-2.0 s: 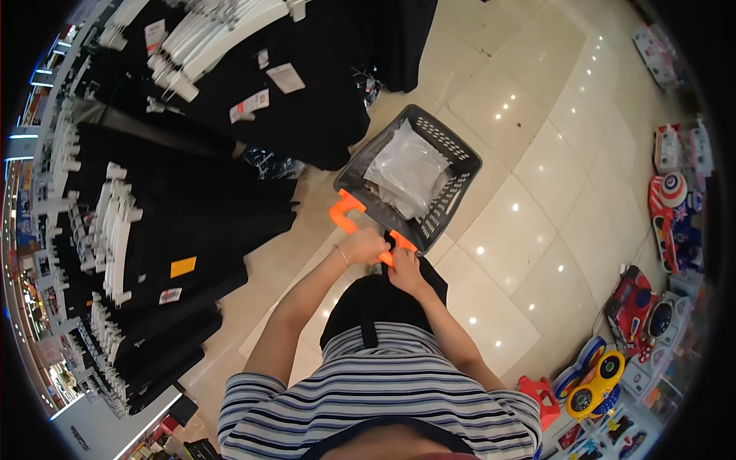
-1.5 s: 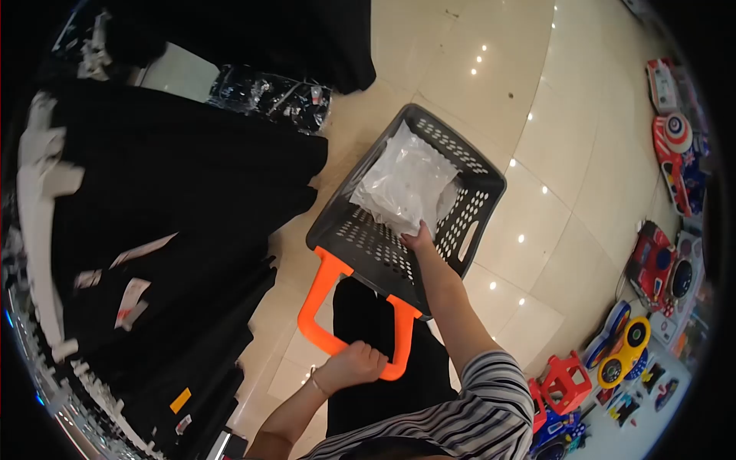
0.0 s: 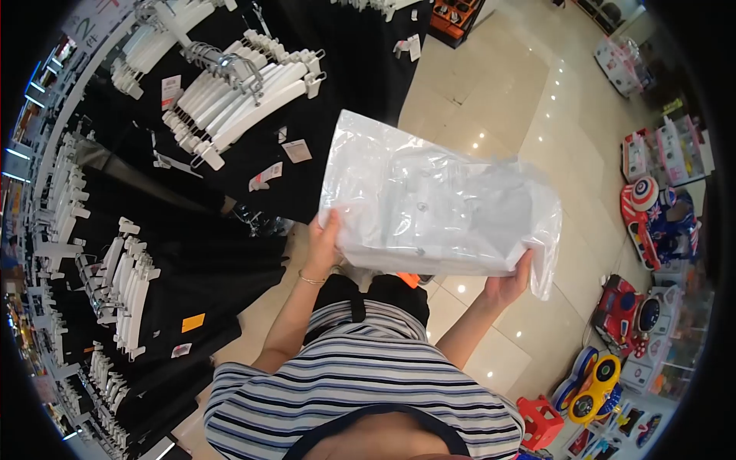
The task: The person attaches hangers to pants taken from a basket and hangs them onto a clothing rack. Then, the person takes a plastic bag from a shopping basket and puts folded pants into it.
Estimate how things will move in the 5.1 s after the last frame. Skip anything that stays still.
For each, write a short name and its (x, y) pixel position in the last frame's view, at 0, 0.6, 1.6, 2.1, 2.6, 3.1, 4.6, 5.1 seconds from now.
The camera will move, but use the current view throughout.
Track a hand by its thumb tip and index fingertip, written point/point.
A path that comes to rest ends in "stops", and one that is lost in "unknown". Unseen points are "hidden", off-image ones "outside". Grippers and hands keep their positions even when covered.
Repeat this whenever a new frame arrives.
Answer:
translucent white plastic bag: (439, 207) (351, 203) (259, 308) (215, 296) (232, 257) (224, 243) (256, 243) (233, 282)
left hand: (336, 214)/(342, 207) (350, 260)/(332, 222) (251, 289)/(249, 290) (161, 307)/(161, 310) (164, 282)/(161, 283) (155, 275)/(152, 271) (204, 271)/(203, 271) (221, 235)/(218, 243)
right hand: (531, 253)/(532, 237) (343, 246)/(356, 206) (256, 291)/(252, 284) (300, 235)/(296, 234) (365, 168)/(365, 166) (348, 178)/(360, 159) (325, 158)/(332, 152) (222, 162)/(209, 142)

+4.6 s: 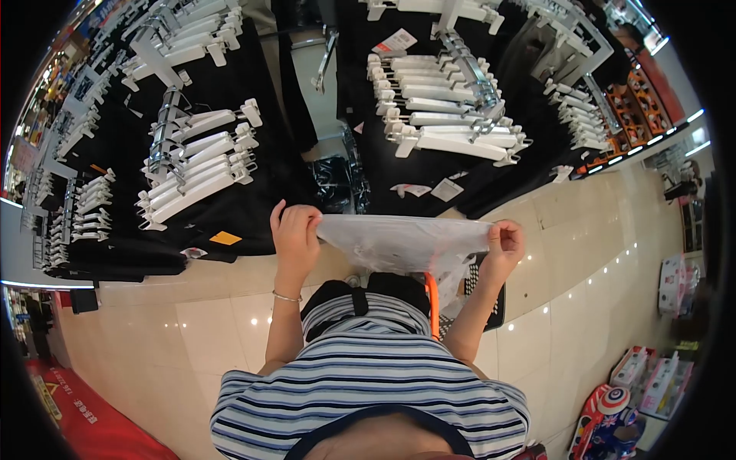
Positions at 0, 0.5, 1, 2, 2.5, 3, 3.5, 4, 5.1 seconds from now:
translucent white plastic bag: (400, 243) (329, 247) (377, 245) (372, 254) (357, 261) (335, 286) (309, 330) (318, 349) (302, 296)
dark navy pants: (431, 187) (431, 187) (426, 197) (409, 200) (395, 205) (351, 234) (357, 245) (364, 259) (369, 213)
white clip hanger: (454, 145) (454, 145) (459, 153) (437, 137) (434, 131) (446, 142) (461, 152) stops
left hand: (317, 218)/(317, 218) (355, 203)/(343, 205) (399, 175)/(382, 169) (366, 196)/(358, 206) (347, 202)/(343, 208) (339, 227)/(325, 233) (333, 280)/(305, 283) (338, 310)/(314, 313) (268, 199)/(253, 217)
right hand: (490, 225)/(496, 225) (420, 154)/(426, 130) (412, 147)/(417, 134) (490, 167)/(489, 160) (478, 171)/(476, 161) (482, 178)/(479, 166) (371, 231)/(362, 226) (368, 235)/(359, 228) (466, 199)/(470, 181)

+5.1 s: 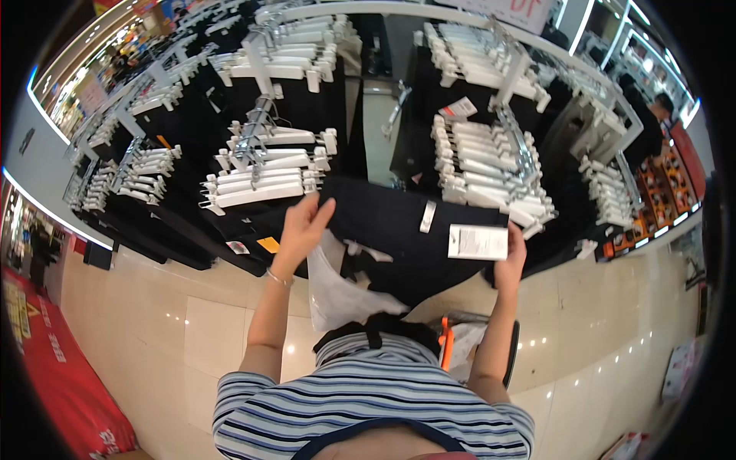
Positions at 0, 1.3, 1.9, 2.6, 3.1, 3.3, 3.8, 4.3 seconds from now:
translucent white plastic bag: (339, 293) (386, 285) (366, 309) (377, 284) (416, 254) (431, 249) (409, 266) (345, 301)
dark navy pants: (408, 242) (448, 259) (445, 269) (453, 264) (484, 259) (506, 271) (430, 356) (428, 340)
left hand: (331, 203)/(313, 215) (411, 231)/(417, 224) (381, 262)/(400, 253) (435, 229)/(438, 225) (451, 201)/(446, 192) (439, 216)/(446, 206) (336, 294)/(369, 312) (388, 309)/(403, 285)
right hand: (494, 238)/(499, 223) (469, 294)/(467, 274) (513, 259)/(487, 244) (496, 284)/(521, 261) (530, 282)/(541, 279) (546, 323)/(557, 316) (483, 442)/(468, 418) (454, 385)/(445, 375)

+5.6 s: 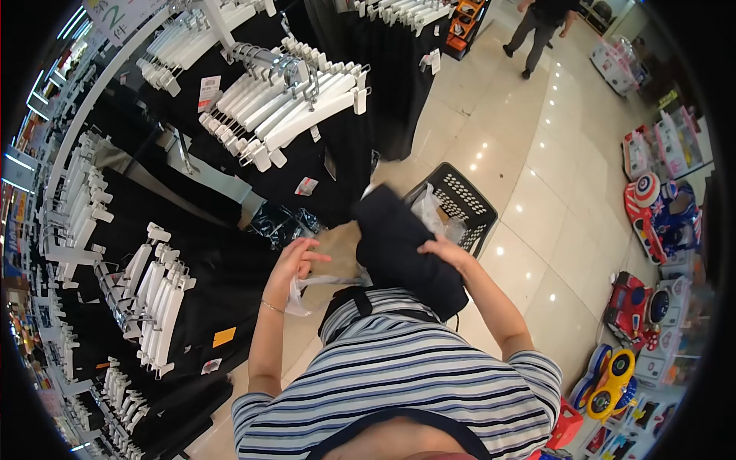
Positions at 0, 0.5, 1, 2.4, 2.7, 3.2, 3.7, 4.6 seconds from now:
translucent white plastic bag: (316, 287) (316, 266) (324, 252) (359, 260) (326, 255) (360, 269) (361, 262) (454, 144)
dark navy pants: (405, 253) (420, 219) (436, 212) (446, 195) (399, 202) (430, 223) (466, 211) (485, 269)
left hand: (309, 240)/(321, 244) (386, 232)/(395, 209) (373, 219)/(407, 215) (404, 206)/(412, 198) (406, 204)/(414, 202) (400, 195)/(406, 197) (445, 229)/(447, 202) (406, 53)/(428, 67)
right hand: (421, 249)/(413, 243) (440, 231)/(413, 220) (450, 221)/(442, 204) (520, 204)/(510, 185) (450, 245)/(455, 203) (478, 219)/(477, 204) (482, 220)/(486, 201) (450, 242)/(486, 195)

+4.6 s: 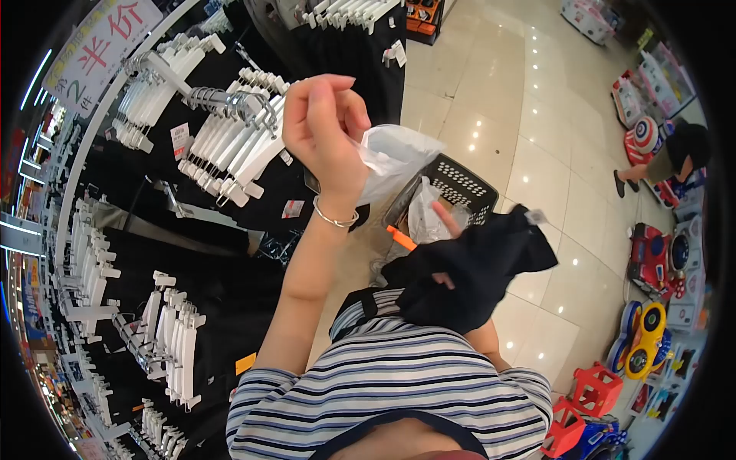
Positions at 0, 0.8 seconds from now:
translucent white plastic bag: (391, 161) (359, 219)
dark navy pants: (471, 270) (444, 275)
left hand: (315, 82)/(345, 87) (277, 176)/(297, 174)
right hand: (431, 249)/(461, 192) (442, 250)/(430, 241)

